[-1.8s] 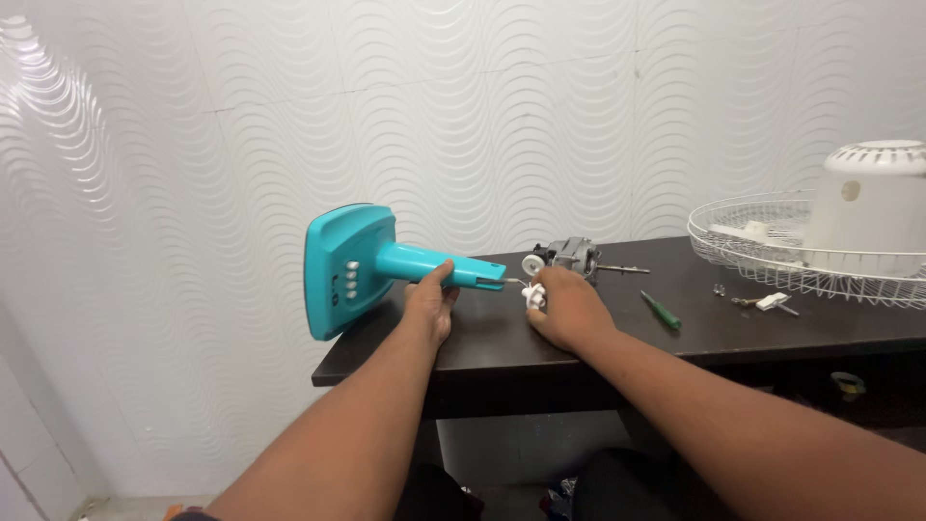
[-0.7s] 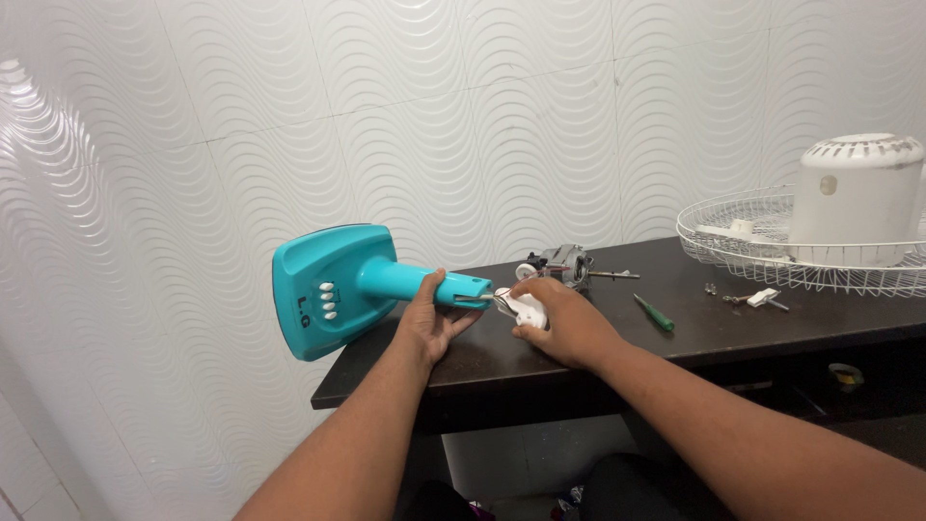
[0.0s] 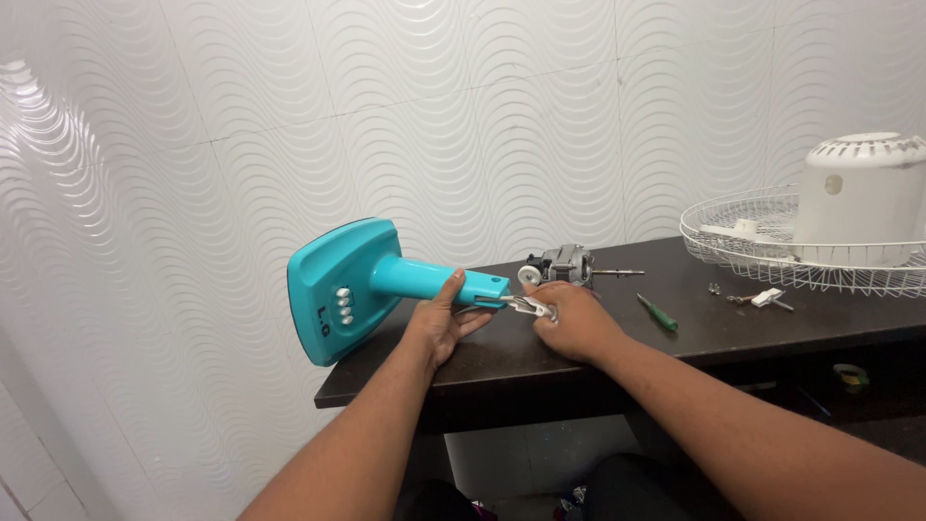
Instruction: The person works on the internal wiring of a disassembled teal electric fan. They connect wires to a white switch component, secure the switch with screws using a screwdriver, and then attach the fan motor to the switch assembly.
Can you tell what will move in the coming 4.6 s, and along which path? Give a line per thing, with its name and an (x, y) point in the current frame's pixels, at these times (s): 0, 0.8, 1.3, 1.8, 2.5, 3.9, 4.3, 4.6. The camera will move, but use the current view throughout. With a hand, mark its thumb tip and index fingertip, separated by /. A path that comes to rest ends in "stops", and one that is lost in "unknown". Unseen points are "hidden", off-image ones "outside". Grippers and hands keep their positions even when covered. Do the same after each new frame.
left hand: (460, 271)/(470, 287) (464, 272)/(468, 288) (459, 272)/(463, 288) (458, 272)/(461, 288) (461, 275)/(462, 289) (480, 279)/(479, 285) stops
right hand: (543, 319)/(528, 293) (528, 322)/(548, 272) (541, 321)/(562, 264) (535, 328)/(549, 294) (534, 321)/(546, 288) (538, 321)/(544, 282) (531, 319)/(535, 289) (533, 311)/(534, 291)

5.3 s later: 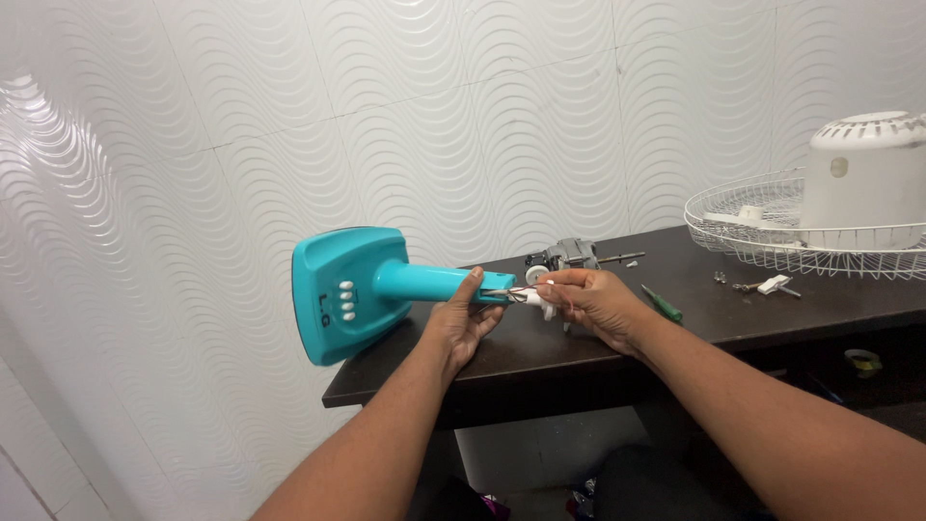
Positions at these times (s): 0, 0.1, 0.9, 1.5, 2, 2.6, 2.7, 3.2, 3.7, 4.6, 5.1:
teal fan base with stand: (379, 288) (379, 285) (371, 276) (363, 267) (369, 259) (379, 251) (374, 258) (381, 280) (376, 278) (377, 277) (369, 276)
left hand: (478, 270)/(484, 284) (474, 267)/(482, 284) (474, 268)/(477, 278) (481, 268)/(474, 279) (486, 271)/(475, 280) (497, 278)/(493, 284) (496, 281)/(492, 284) (465, 264)/(492, 278) (482, 272)/(488, 277) stops
right hand: (542, 288)/(537, 285) (543, 290)/(536, 281) (552, 276)/(541, 275) (544, 277)/(536, 278) (546, 276)/(540, 278) (533, 293)/(531, 289) (534, 292)/(531, 284) (528, 321)/(531, 286) (526, 329)/(531, 293) (524, 332)/(527, 290) (703, 278)/(706, 282)

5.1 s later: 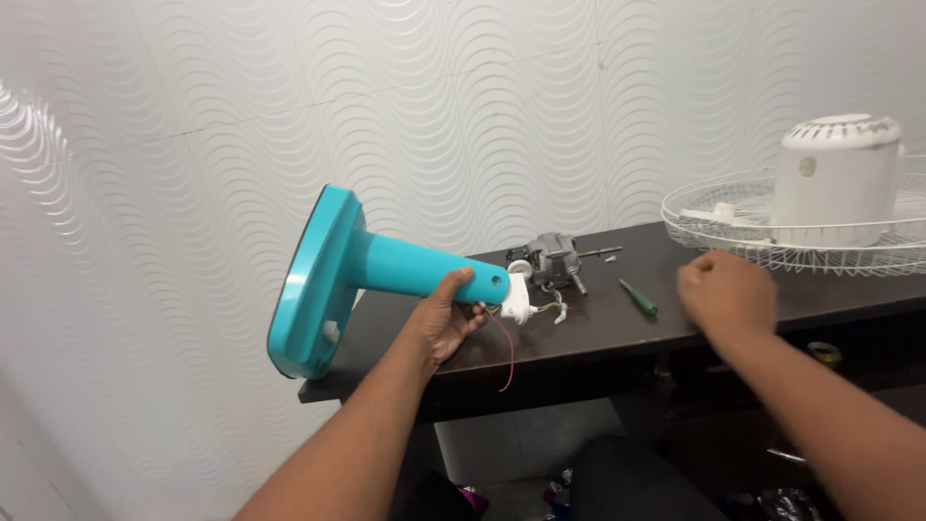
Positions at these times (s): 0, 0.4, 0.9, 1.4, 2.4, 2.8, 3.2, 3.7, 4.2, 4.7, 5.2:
white plastic switch component: (517, 298) (525, 299) (526, 299) (531, 296) stops
left hand: (470, 268)/(475, 277) (476, 270)/(482, 277) (480, 270)/(486, 277) (481, 272)/(493, 275) (487, 278)/(501, 279) (488, 277)/(500, 280) (489, 277)/(502, 280) (488, 275)/(498, 278) (488, 276)/(498, 280) stops
right hand: (693, 270)/(695, 274) (718, 285)/(734, 281) (695, 297)/(703, 291) (691, 307)/(688, 298) (561, 279)/(550, 282) (556, 276)/(555, 272) (564, 276)/(551, 270) (530, 325)/(531, 268) (525, 329)/(528, 277) stops

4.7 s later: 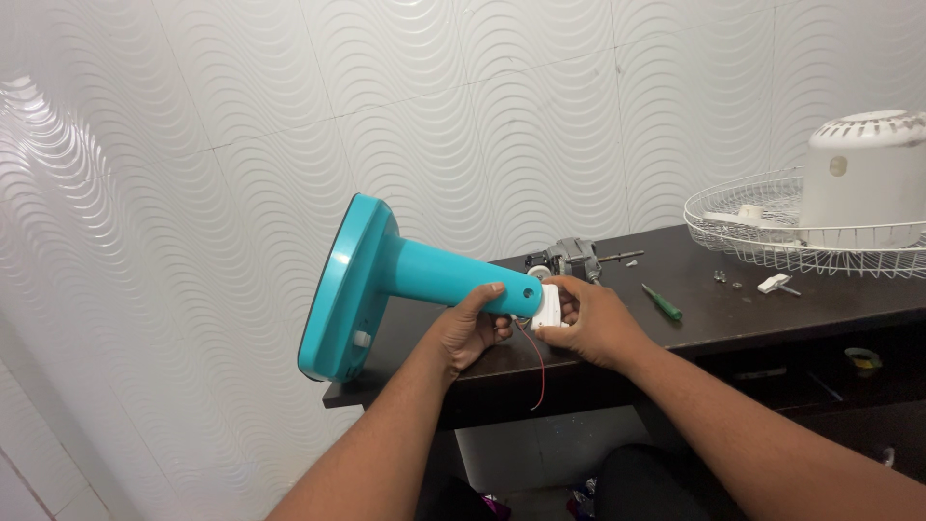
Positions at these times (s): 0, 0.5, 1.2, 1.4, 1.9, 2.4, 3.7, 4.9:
right hand: (540, 334)/(542, 285) (539, 336)/(542, 285) (580, 278)/(575, 268) (571, 290)/(566, 283) (574, 306)/(571, 301) (578, 303)/(578, 299) (542, 341)/(542, 286) (535, 336)/(544, 283)

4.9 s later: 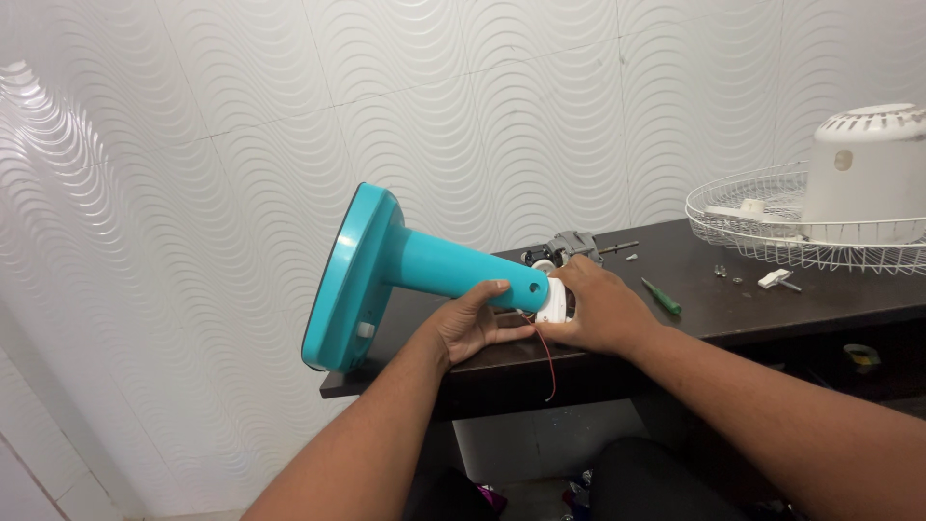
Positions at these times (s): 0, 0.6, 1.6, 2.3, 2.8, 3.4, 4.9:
white plastic switch component: (554, 301) (554, 301) (554, 309) (549, 319) (552, 314) (558, 300) (551, 301)
right hand: (538, 330)/(547, 277) (537, 331)/(548, 284) (557, 297)/(556, 254) (541, 275)/(543, 261) (539, 301)/(544, 290) (542, 293)/(547, 286) (530, 304)/(534, 283)

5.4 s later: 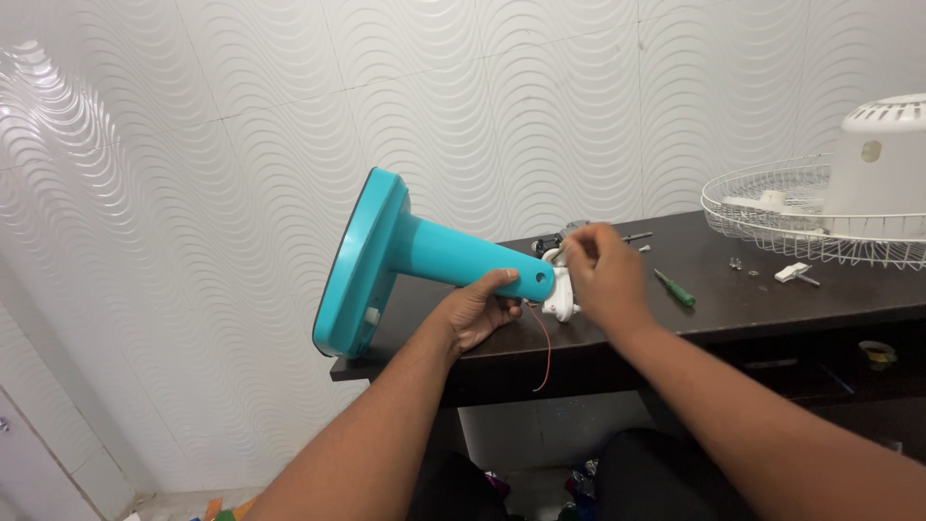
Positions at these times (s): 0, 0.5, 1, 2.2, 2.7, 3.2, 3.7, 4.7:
right hand: (568, 243)/(573, 239) (529, 253)/(537, 259) (528, 268)/(539, 277) (539, 253)/(540, 275) (573, 285)/(585, 260) (554, 317)/(578, 257) (545, 303)/(552, 255) (545, 319)/(559, 259)

